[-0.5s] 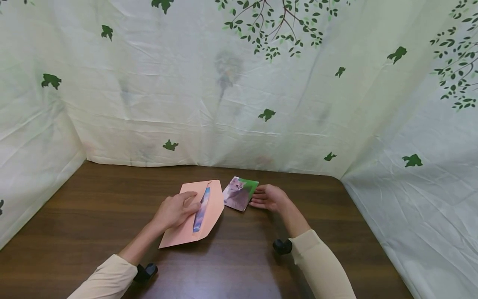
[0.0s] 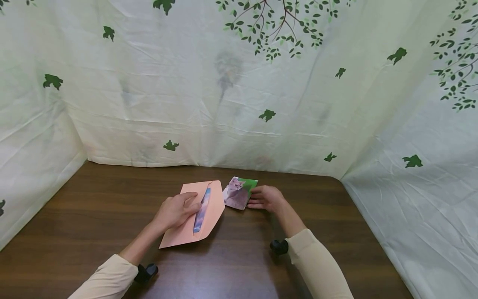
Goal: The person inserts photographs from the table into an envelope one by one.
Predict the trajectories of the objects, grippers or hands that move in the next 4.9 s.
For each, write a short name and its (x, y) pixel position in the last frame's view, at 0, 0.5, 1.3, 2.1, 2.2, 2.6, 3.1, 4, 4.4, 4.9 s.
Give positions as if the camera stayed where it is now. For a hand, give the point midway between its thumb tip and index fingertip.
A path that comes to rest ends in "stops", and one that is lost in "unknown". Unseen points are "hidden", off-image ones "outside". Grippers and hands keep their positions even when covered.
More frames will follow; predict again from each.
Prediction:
cat photograph: (240, 193) (239, 193) (246, 186) (233, 196) (230, 198) (223, 204) (216, 208) (207, 208) stops
right hand: (243, 190) (243, 192) (253, 187) (240, 193) (238, 194) (232, 199) (225, 201) (208, 200) (204, 200) (200, 201)

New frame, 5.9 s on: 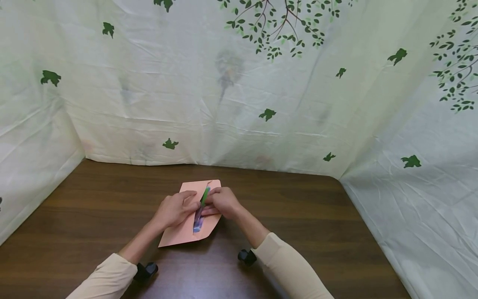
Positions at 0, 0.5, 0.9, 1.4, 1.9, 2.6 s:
cat photograph: (201, 206) (201, 206) (201, 208) (202, 208) (206, 208) (219, 203)
pink envelope: (190, 213) (190, 213) (190, 213) (191, 213) (195, 213) (210, 209)
left hand: (191, 197) (191, 197) (191, 197) (192, 198) (196, 198) (208, 194)
right hand: (197, 199) (197, 199) (204, 197) (233, 194) (253, 198) (261, 201)

